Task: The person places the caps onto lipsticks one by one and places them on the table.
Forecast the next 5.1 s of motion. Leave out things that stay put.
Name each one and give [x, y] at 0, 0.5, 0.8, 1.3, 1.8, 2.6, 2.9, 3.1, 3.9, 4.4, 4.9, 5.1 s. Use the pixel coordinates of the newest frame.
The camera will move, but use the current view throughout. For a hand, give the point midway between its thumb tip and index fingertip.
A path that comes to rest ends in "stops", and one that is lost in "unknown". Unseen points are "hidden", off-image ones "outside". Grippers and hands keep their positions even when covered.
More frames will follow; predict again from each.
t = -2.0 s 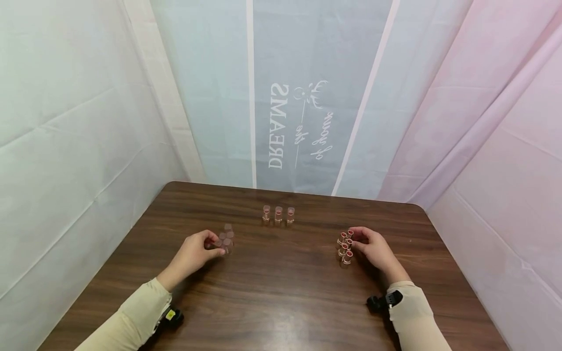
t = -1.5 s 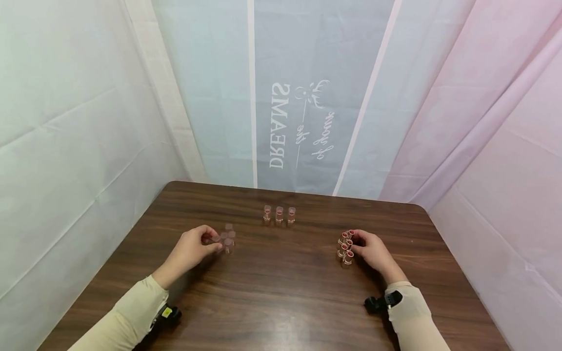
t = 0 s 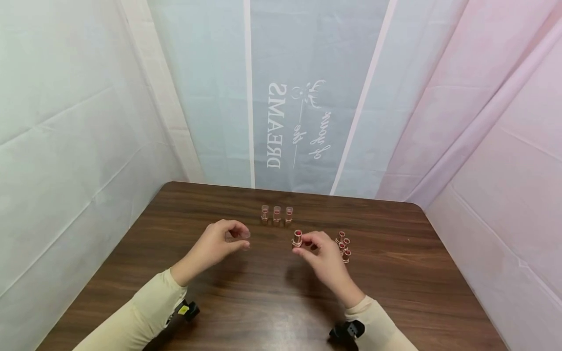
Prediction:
rose-gold lipstick tube: [297, 239] [289, 248] [288, 249] [288, 249] [290, 247] [287, 248] [296, 242] [300, 238] [301, 216] stops
clear lipstick cap: [246, 240] [268, 231] [285, 230] [288, 237] [290, 240] [287, 242] [299, 237] [303, 233] [303, 211] stops
left hand: [252, 242] [274, 231] [290, 228] [295, 238] [297, 241] [288, 247] [265, 240] [249, 239] [239, 227] [233, 224] [234, 226] [238, 229]
right hand: [300, 248] [292, 258] [289, 259] [290, 258] [292, 255] [289, 257] [296, 253] [298, 246] [303, 223] [305, 226] [317, 200] [328, 207]

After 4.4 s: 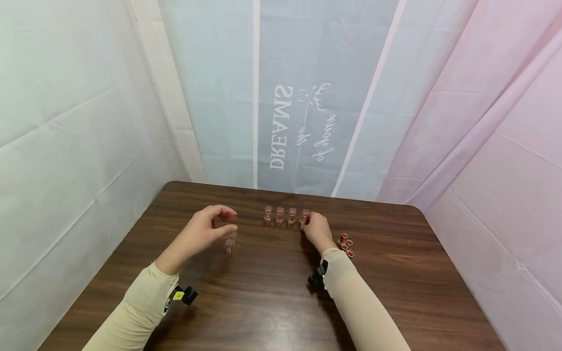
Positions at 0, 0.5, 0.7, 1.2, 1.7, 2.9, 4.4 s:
rose-gold lipstick tube: [350, 255] [350, 255] [350, 255] [350, 255] [350, 255] [349, 259] [327, 225]
clear lipstick cap: hidden hidden hidden hidden hidden [219, 238] [251, 221]
left hand: [239, 224] [240, 226] [244, 229] [248, 233] [225, 233] [220, 237] [256, 223]
right hand: [308, 227] [322, 201] [332, 208] [344, 229] [354, 226] [357, 269] [329, 237]

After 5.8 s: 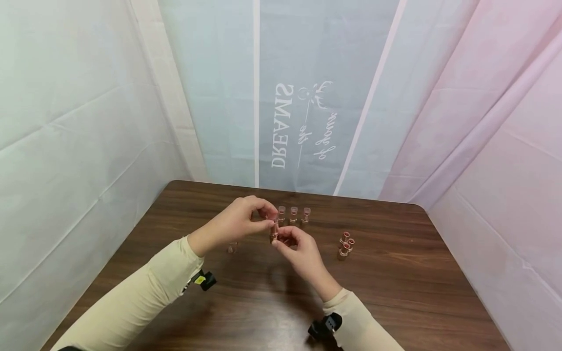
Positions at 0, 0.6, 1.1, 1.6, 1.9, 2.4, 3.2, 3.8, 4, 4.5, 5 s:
rose-gold lipstick tube: [275, 234] [269, 232] [270, 223] stops
clear lipstick cap: [231, 248] [231, 248] [231, 248] [231, 248] [231, 248] [231, 248] [231, 248] [231, 248] [231, 248] [231, 244] [238, 238]
left hand: [278, 222] [272, 226] [264, 220] [240, 235] [234, 239] [234, 245] [234, 244] [235, 245] [236, 246] [236, 244] [242, 237]
right hand: [277, 240] [270, 241] [272, 232] [272, 229] [271, 233] [269, 234] [320, 224] [361, 234] [367, 236] [359, 248] [355, 252]

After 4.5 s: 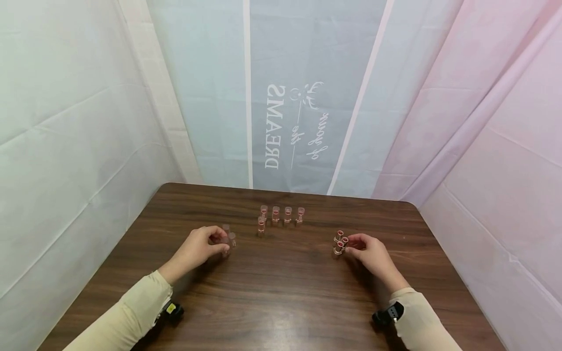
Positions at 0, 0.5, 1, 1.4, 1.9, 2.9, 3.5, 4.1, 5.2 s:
rose-gold lipstick tube: [344, 244] [344, 244] [350, 240] [351, 215] [294, 235] [281, 243] [278, 243] [278, 241] [276, 225]
clear lipstick cap: [225, 246] [232, 239] [234, 243] [237, 247] [246, 240] [279, 227] [278, 235] [279, 234] [276, 219]
left hand: [230, 245] [236, 238] [240, 241] [243, 247] [251, 241] [284, 227] [284, 234] [284, 236] [237, 241]
right hand: [353, 246] [349, 250] [355, 247] [353, 225] [298, 244] [284, 253] [282, 251] [281, 248] [279, 230]

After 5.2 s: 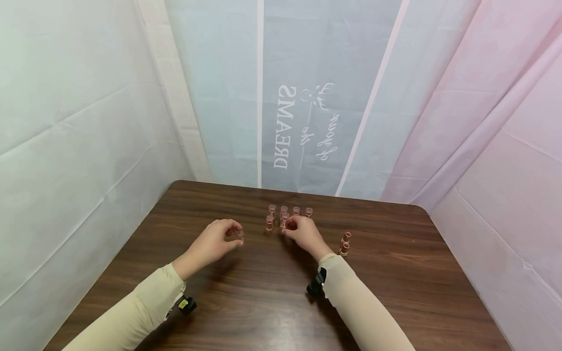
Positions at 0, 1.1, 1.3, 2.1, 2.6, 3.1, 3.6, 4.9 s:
rose-gold lipstick tube: [344, 250] [344, 250] [344, 250] [344, 250] [344, 250] [344, 251] [348, 246] [287, 242]
clear lipstick cap: [241, 236] [241, 236] [241, 236] [241, 237] [243, 239] [249, 235] [253, 239] [277, 226]
left hand: [245, 239] [238, 242] [235, 244] [245, 240] [246, 239] [253, 237] [258, 241] [281, 226]
right hand: [287, 230] [305, 218] [324, 219] [356, 250] [356, 255] [347, 260] [351, 254] [291, 252]

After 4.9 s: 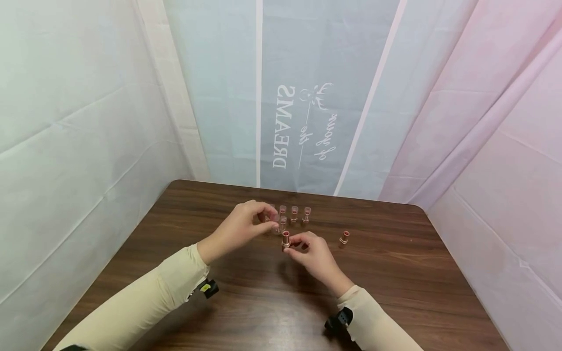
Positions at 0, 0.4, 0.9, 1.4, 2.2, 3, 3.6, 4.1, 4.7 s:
rose-gold lipstick tube: [285, 240] [286, 241] [287, 241] [285, 240] [298, 222] [294, 225] stops
clear lipstick cap: [276, 224] [285, 229] [287, 232] [286, 233] [301, 216] [295, 220] stops
left hand: [280, 225] [289, 228] [291, 231] [290, 234] [271, 240] [255, 239] [258, 240] [249, 230] [239, 228]
right hand: [289, 250] [288, 252] [289, 247] [288, 248] [300, 233] [298, 232] [302, 231] [344, 215] [357, 236]

